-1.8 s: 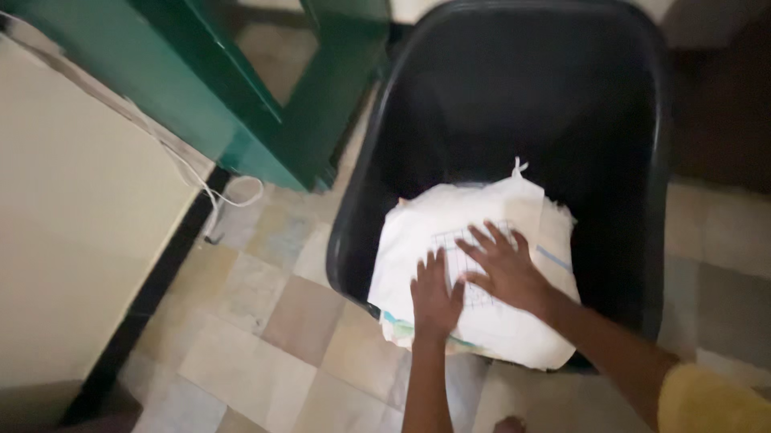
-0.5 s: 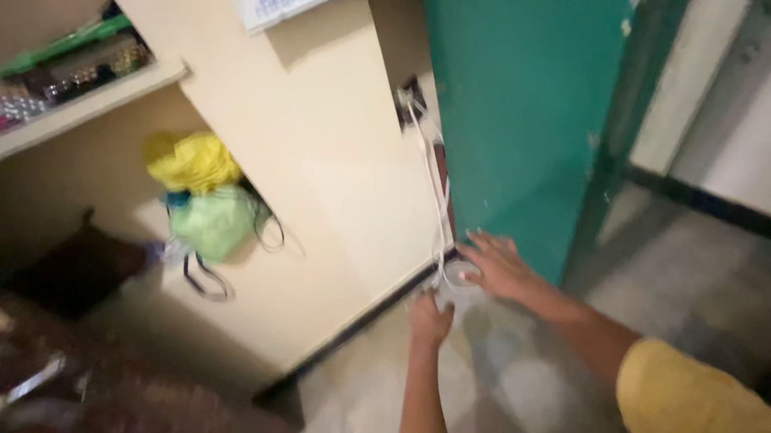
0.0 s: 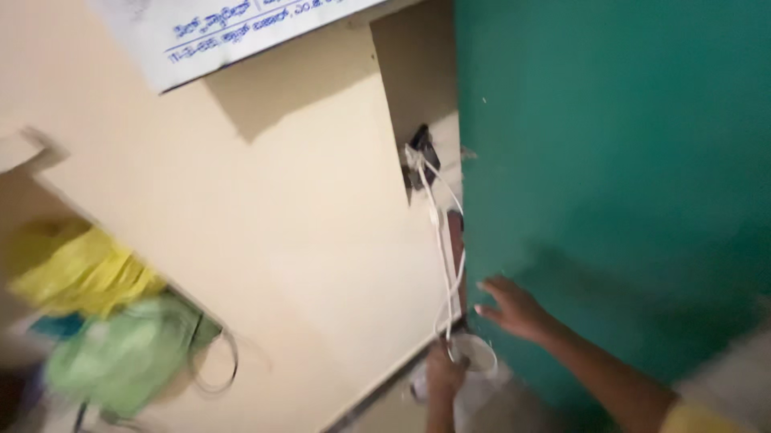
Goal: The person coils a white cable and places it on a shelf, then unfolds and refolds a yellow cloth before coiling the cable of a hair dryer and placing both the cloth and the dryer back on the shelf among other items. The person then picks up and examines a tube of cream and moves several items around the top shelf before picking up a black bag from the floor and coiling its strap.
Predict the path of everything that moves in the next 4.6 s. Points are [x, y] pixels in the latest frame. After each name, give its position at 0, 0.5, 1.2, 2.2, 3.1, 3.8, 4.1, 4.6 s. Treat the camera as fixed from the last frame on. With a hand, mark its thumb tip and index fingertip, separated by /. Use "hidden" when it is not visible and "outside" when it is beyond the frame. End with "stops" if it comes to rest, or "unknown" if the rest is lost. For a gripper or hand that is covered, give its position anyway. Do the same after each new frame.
white cable: [446, 271] [454, 261] [435, 253] [437, 284] [414, 292] [348, 262] [325, 280] [379, 253]
left hand: [470, 366]/[452, 346] [459, 287]/[437, 272] [461, 249]/[464, 260] [445, 290]/[446, 290] [390, 407]/[388, 416] [359, 399]/[373, 412] [356, 330]/[382, 318] [391, 199]/[415, 200]
right hand: [479, 309]/[483, 283] [452, 283]/[443, 270] [447, 260]/[438, 251] [446, 272]/[443, 270] [441, 215]/[434, 213] [436, 186]/[435, 186] [435, 199]/[431, 190] [428, 217]/[422, 191]

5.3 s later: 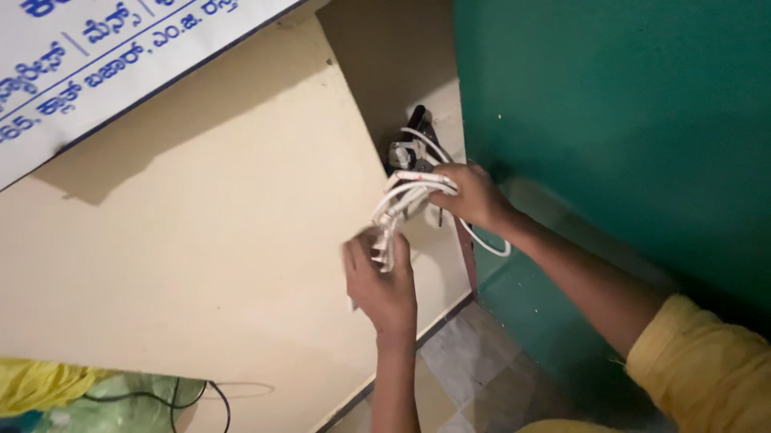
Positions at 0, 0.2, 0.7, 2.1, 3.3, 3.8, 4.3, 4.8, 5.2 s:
white cable: [410, 198] [405, 184] [424, 184] [426, 107] [435, 123] [431, 133] [432, 148] [440, 181] [440, 181]
left hand: [406, 235]/[373, 226] [430, 227]/[361, 192] [445, 225]/[404, 204] [401, 122]/[392, 131] [424, 135]/[414, 135] [418, 168]/[414, 173] [401, 224]/[396, 223] [332, 329]/[325, 323] [220, 402]/[207, 394]
right hand: [433, 199]/[433, 187] [429, 185]/[428, 176] [432, 174]/[421, 164] [385, 162]/[374, 131] [421, 159]/[420, 125] [430, 197]/[423, 170] [419, 216]/[416, 202] [353, 303]/[347, 288] [243, 385]/[235, 368]

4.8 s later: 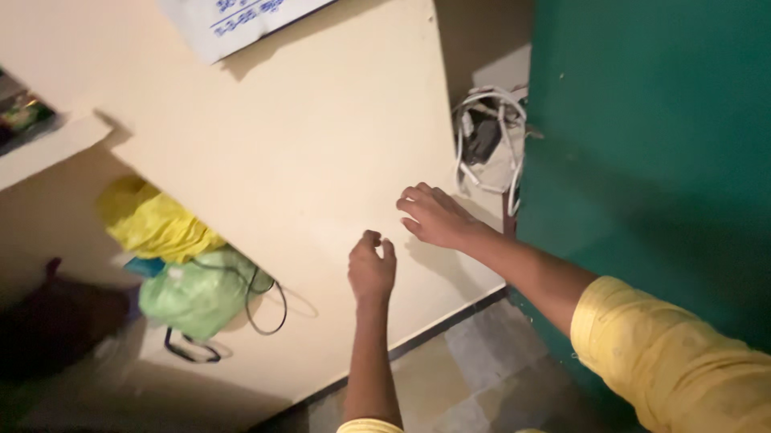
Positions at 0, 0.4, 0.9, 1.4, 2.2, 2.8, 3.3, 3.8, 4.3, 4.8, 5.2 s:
yellow cloth bag: [157, 225] [157, 225] [157, 225] [146, 223] [133, 259] [166, 279] [189, 276] [185, 262] [239, 290] [299, 314] [259, 321]
left hand: [386, 240]/[379, 238] [294, 274]/[284, 269] [184, 274]/[154, 259] [170, 261]/[139, 237] [113, 268]/[125, 255] [139, 308]/[157, 285] [163, 299]/[183, 280] [156, 352]/[144, 334] [175, 405]/[190, 383] [256, 411]/[244, 386] [178, 399]/[192, 395]
right hand: [406, 222]/[402, 210] [317, 258]/[312, 245] [177, 276]/[157, 250] [193, 248]/[153, 212] [177, 284]/[159, 269] [174, 251]/[180, 226] [197, 250]/[198, 230] [222, 221]/[225, 210] [313, 256]/[312, 235] [342, 258]/[337, 248] [332, 259]/[324, 248]

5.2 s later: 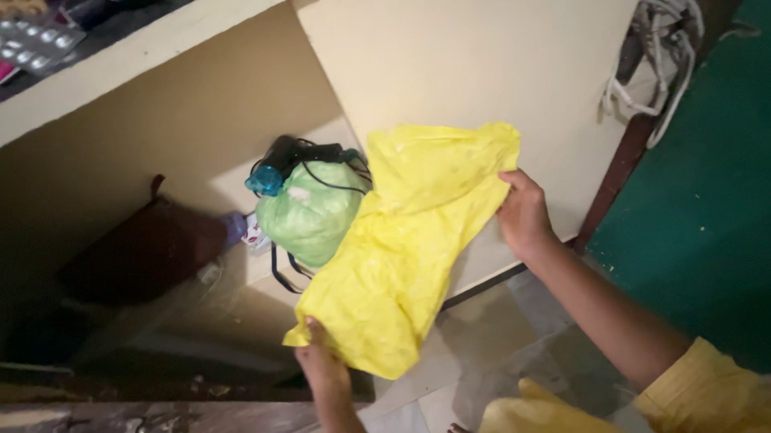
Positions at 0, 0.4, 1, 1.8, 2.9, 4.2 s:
yellow cloth bag: [404, 241] [387, 298] [394, 284] [425, 294] [412, 294] [406, 323]
left hand: [311, 319]/[317, 318] [307, 299]/[312, 296] [253, 319]/[256, 316] [283, 310]/[275, 316] [313, 304]/[306, 310] [299, 361]/[288, 364]
right hand: [507, 170]/[486, 160] [433, 247]/[431, 208] [547, 189]/[501, 195] [462, 232]/[460, 222] [487, 220]/[477, 209] [459, 236]/[468, 225]

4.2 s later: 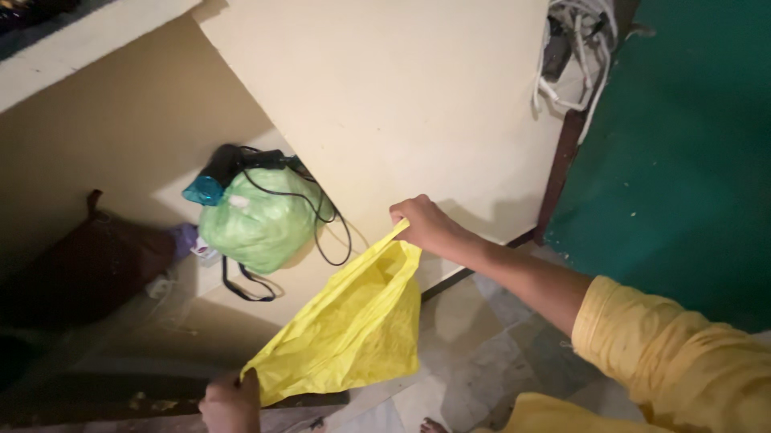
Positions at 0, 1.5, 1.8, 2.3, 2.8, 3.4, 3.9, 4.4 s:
yellow cloth bag: [352, 325] [381, 302] [381, 301] [388, 294] [415, 291] [424, 273] [426, 257] [459, 355]
left hand: [249, 372]/[239, 376] [276, 337]/[278, 321] [284, 314]/[286, 309] [282, 315]/[280, 307] [318, 306]/[326, 297] [311, 300]/[312, 283] [290, 282]/[286, 267] [353, 329]/[358, 330]
right hand: [393, 236]/[401, 225] [472, 214]/[462, 221] [463, 224]/[475, 214] [469, 209]/[481, 214] [488, 212]/[470, 212] [511, 203]/[504, 201] [542, 176]/[525, 165] [550, 279]/[544, 272]

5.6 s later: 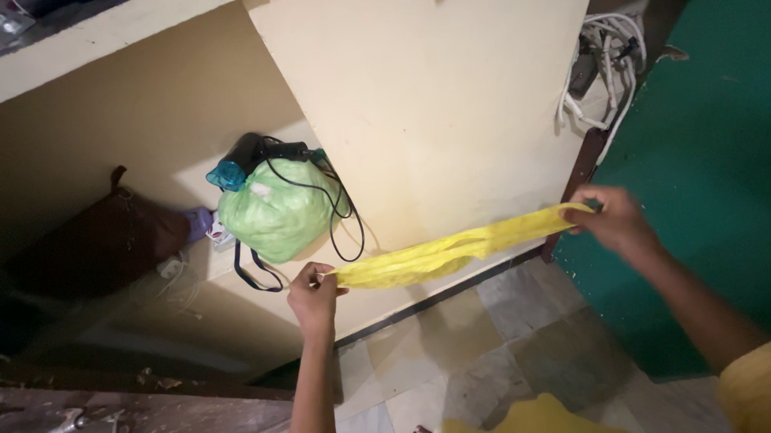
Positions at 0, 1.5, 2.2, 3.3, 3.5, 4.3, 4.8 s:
yellow cloth bag: [448, 255] [401, 339] [432, 326] [474, 250] [463, 274] [446, 245] [468, 275]
left hand: [332, 276]/[334, 271] [357, 276]/[358, 252] [415, 282]/[406, 269] [334, 278]/[327, 266] [302, 270]/[312, 273] [283, 257]/[279, 256] [312, 257]/[321, 270]
right hand: [563, 213]/[566, 213] [419, 291]/[424, 285] [419, 277]/[415, 270] [620, 140]/[607, 147] [619, 155]/[609, 161] [617, 160]/[616, 160] [610, 172]/[604, 185]

